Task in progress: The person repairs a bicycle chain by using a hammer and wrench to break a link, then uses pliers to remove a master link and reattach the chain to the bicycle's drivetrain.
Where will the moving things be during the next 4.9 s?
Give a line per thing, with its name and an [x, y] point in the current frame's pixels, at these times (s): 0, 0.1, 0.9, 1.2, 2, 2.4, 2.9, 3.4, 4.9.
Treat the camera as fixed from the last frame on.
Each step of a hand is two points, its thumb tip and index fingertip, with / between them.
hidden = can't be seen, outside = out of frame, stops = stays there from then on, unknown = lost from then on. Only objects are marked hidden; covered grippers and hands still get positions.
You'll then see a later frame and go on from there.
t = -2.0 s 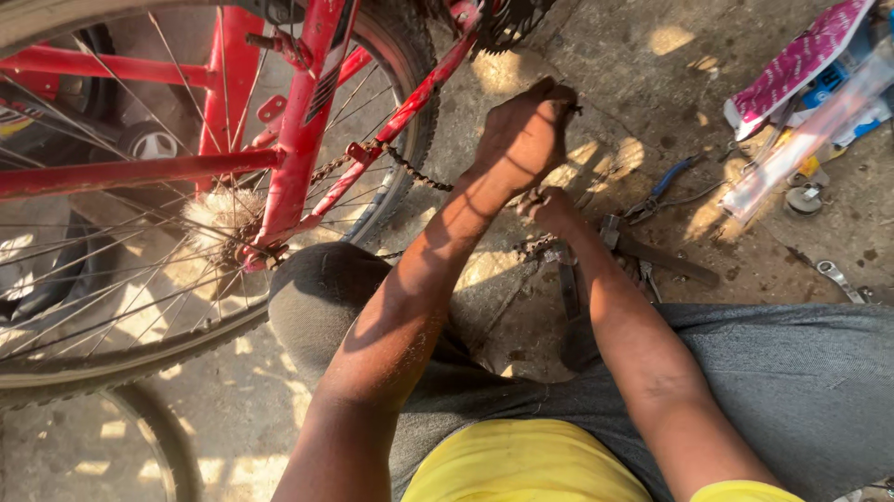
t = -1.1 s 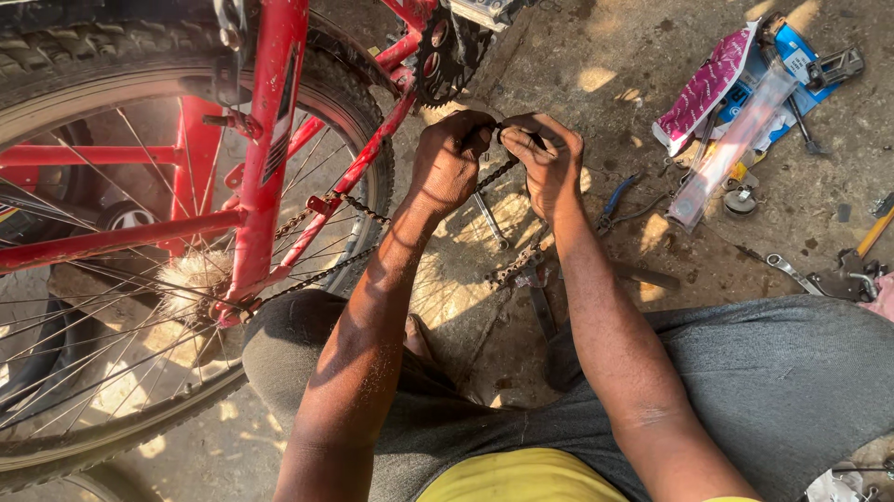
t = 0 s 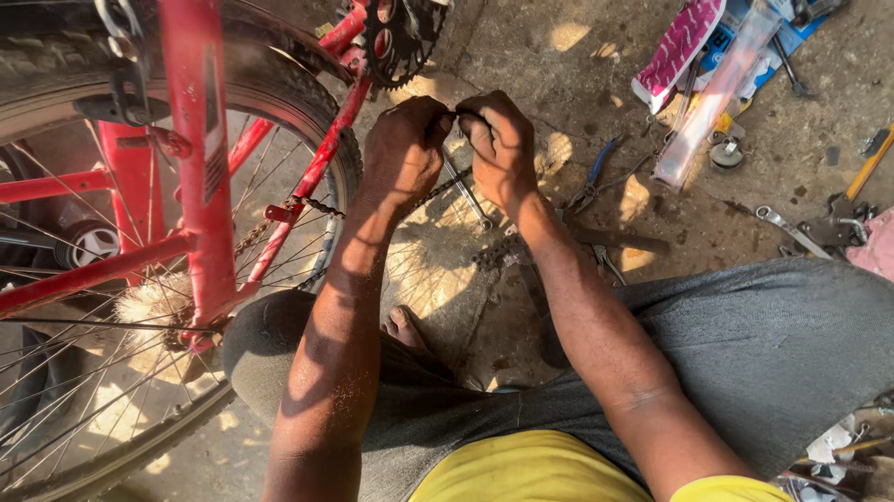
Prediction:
bicycle chain: [447, 185] [445, 190] [462, 190] [463, 188] [432, 207] [459, 139] [471, 152] [453, 141] [426, 193]
silver metal pliers: [605, 262] [605, 262] [605, 262] [605, 262] [605, 262] [605, 262] [597, 244] [592, 103] [480, 125]
left hand: [445, 121]/[449, 115] [445, 121]/[450, 115] [455, 133]/[459, 131] [435, 157]/[450, 144] [448, 147]/[445, 144] [463, 131]/[456, 131] [460, 123]/[468, 102] [450, 126]/[447, 115] [459, 160]/[458, 142]
right hand: [474, 116]/[463, 109] [474, 120]/[465, 115] [471, 121]/[480, 126] [513, 117]/[493, 122] [460, 156]/[456, 136] [589, 215]/[596, 213] [599, 251]/[613, 243] [597, 157]/[579, 159] [589, 148]/[528, 113]

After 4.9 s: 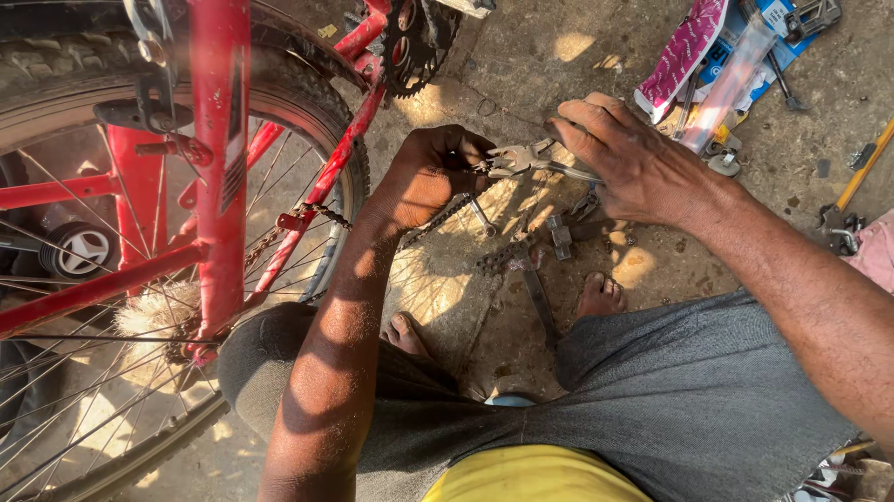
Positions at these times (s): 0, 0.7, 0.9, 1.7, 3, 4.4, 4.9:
bicycle chain: [450, 211] [455, 215] [465, 216] [454, 216] [454, 210] [346, 211] [342, 212]
silver metal pliers: [538, 163] [547, 166] [546, 170] [551, 158] [547, 145] [481, 284] [481, 284]
left hand: [484, 178]/[483, 160] [489, 182]/[482, 170] [490, 179]/[480, 173] [493, 178]/[489, 174] [481, 152]/[483, 141] [473, 110]/[476, 81] [478, 118]/[476, 83]
right hand: [616, 168]/[560, 134] [607, 193]/[567, 145] [604, 194]/[574, 144] [595, 183]/[560, 128] [588, 149]/[574, 148] [501, 110]/[505, 101] [490, 117]/[499, 104]

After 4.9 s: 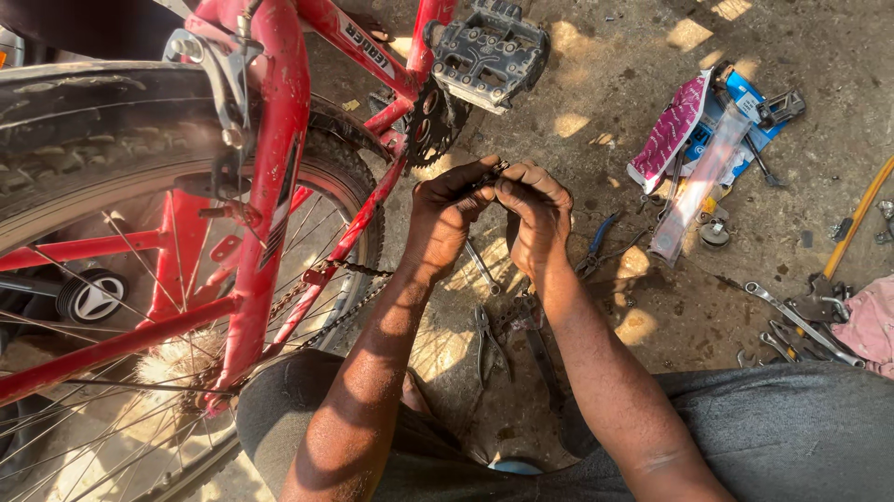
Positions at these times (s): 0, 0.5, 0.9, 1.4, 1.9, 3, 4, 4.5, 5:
bicycle chain: [366, 272] [365, 276] [372, 279] [370, 276] [372, 276] [359, 271] [484, 202] [481, 222] [482, 221]
left hand: [495, 192]/[493, 161] [490, 190]/[491, 163] [485, 189]/[492, 170] [489, 190]/[491, 168] [482, 188]/[487, 166] [476, 195]/[477, 194] [474, 176]/[486, 175] [430, 157]/[502, 179] [446, 158]/[506, 180]
right hand: [505, 190]/[513, 180] [504, 187]/[507, 176] [499, 196]/[502, 172] [507, 185]/[508, 171] [499, 184]/[500, 165] [498, 200]/[493, 194] [543, 156]/[538, 148] [519, 186]/[510, 181] [520, 180]/[517, 175]

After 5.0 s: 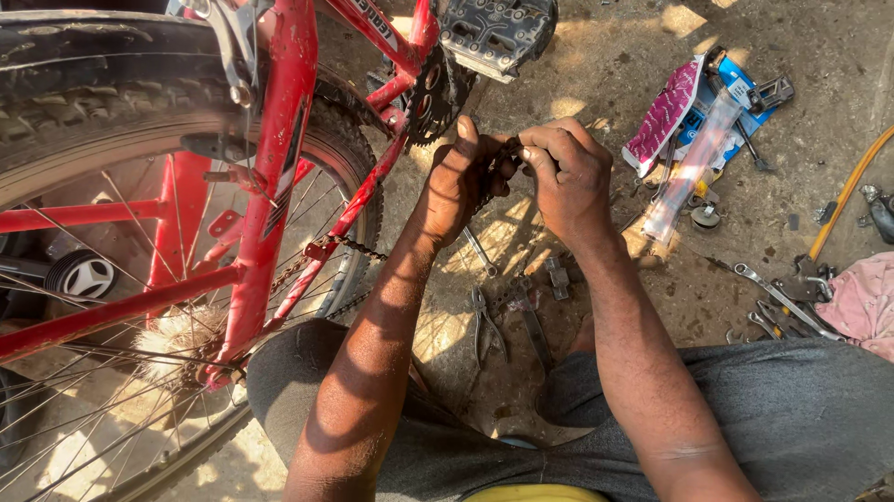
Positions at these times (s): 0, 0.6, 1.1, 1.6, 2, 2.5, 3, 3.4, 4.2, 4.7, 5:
bicycle chain: [489, 188] [490, 187] [492, 188] [479, 186] [461, 146] [402, 240] [377, 260] [359, 278] [463, 165] [470, 179] [472, 175]
silver metal pliers: [483, 321] [483, 321] [483, 321] [483, 321] [481, 313] [492, 278] [481, 73] [161, 34] [519, 224] [511, 230] [510, 231]
left hand: [456, 122]/[513, 148] [466, 125]/[514, 149] [489, 149]/[507, 158] [482, 155]/[495, 148] [458, 134]/[472, 132] [511, 171]/[519, 147] [451, 139]/[454, 136] [443, 156]/[447, 135] [463, 166]/[470, 164] [462, 189]/[475, 179] [455, 194]/[474, 179]
right hand: [527, 147]/[525, 141] [528, 146]/[525, 140] [511, 155]/[513, 149] [552, 190]/[513, 172] [477, 323]/[473, 296] [500, 291]/[491, 268] [488, 206]/[475, 84] [257, 177]/[202, 29] [543, 269]/[507, 252] [545, 268]/[503, 240] [542, 254]/[507, 252]

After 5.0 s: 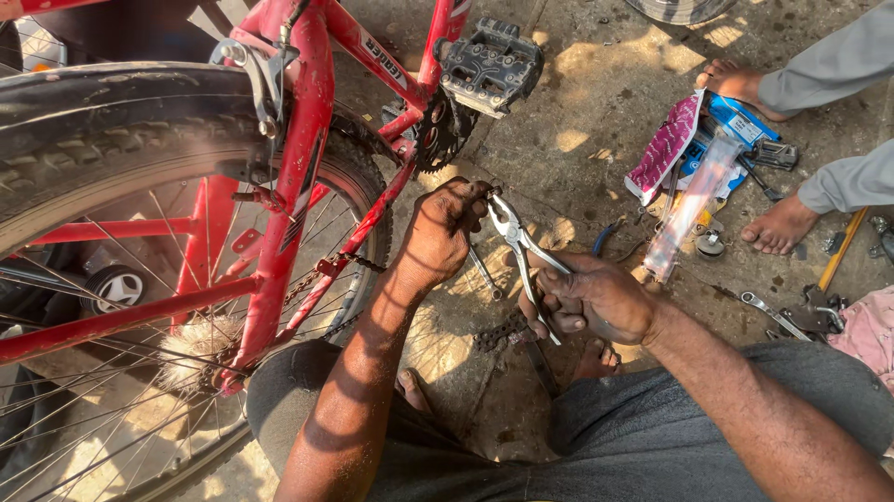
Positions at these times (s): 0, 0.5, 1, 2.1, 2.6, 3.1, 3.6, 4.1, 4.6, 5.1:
bicycle chain: [485, 195] [490, 201] [489, 200] [442, 225] [488, 194] [496, 191] [491, 218] [503, 197] [517, 177] [521, 181]
silver metal pliers: [520, 248] [522, 252] [523, 245] [511, 177] [536, 228] [533, 238] [601, 183] [573, 197] [550, 226] [545, 231]
left hand: [468, 214]/[486, 199] [475, 219]/[492, 206] [483, 207]/[491, 196] [377, 162]/[428, 170] [415, 146]/[477, 163] [467, 165]/[491, 165] [490, 170]/[501, 157] [501, 159]/[510, 146] [511, 169]/[519, 157] [517, 181]/[525, 171]
right hand: [551, 271]/[517, 269] [549, 282]/[513, 273] [540, 290]/[520, 273] [498, 234]/[479, 212] [544, 293]/[527, 269] [560, 300]/[535, 253] [570, 229]/[562, 227] [569, 242]/[568, 208] [565, 274]/[534, 255] [565, 273]/[533, 262]

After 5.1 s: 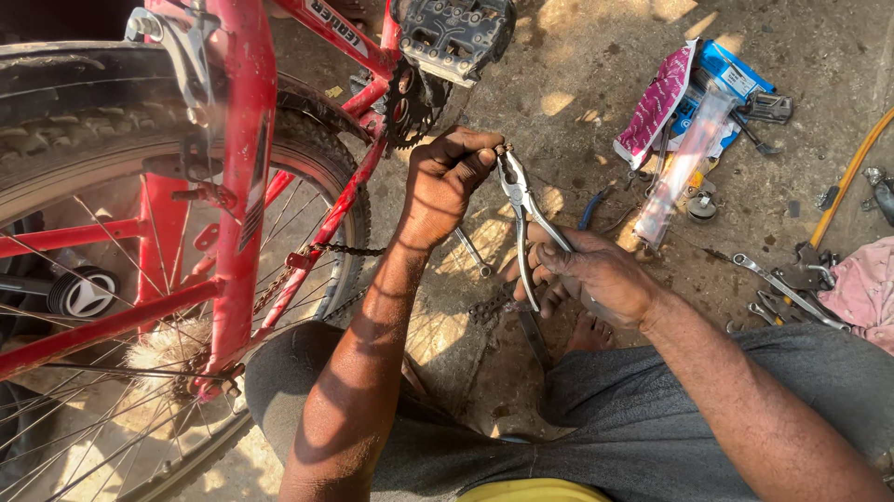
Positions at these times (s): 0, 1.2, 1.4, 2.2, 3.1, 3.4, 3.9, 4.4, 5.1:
bicycle chain: [496, 153] [492, 205] [484, 206] [478, 195] [474, 187] [479, 171] [483, 180] [469, 186] [472, 161]
silver metal pliers: [522, 206] [535, 229] [532, 215] [524, 231] [510, 219] [511, 217] [515, 219] [531, 205] [635, 130]
left hand: [491, 154]/[499, 142] [500, 175]/[501, 177] [490, 164]/[492, 169] [466, 149]/[479, 144] [472, 156]/[485, 150] [478, 161]/[487, 154] [480, 167]/[485, 162] [445, 166]/[465, 137] [465, 156]/[467, 135]
right hand: [547, 250]/[514, 239] [532, 253]/[517, 248] [523, 278]/[517, 260] [516, 286]/[504, 263] [539, 282]/[505, 239] [540, 282]/[507, 239] [555, 258]/[519, 245] [543, 261]/[511, 236] [564, 195]/[637, 141]

